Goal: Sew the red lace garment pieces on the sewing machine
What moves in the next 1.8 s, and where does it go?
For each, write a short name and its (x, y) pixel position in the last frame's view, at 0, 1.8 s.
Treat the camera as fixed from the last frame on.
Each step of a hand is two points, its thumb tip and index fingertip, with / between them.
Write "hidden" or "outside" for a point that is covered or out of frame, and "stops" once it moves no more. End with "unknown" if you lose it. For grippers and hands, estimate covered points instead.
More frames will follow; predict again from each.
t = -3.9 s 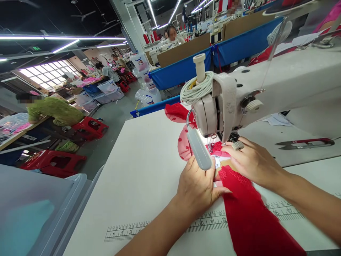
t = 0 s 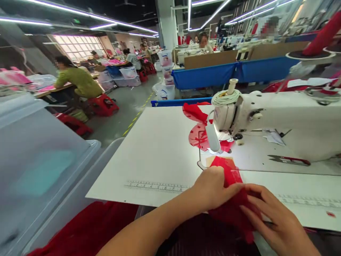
red fabric panel: (232, 199) (235, 192)
left hand: (245, 184)/(226, 189) (222, 175)/(225, 172)
right hand: (246, 210)/(239, 202) (240, 168)/(234, 168)

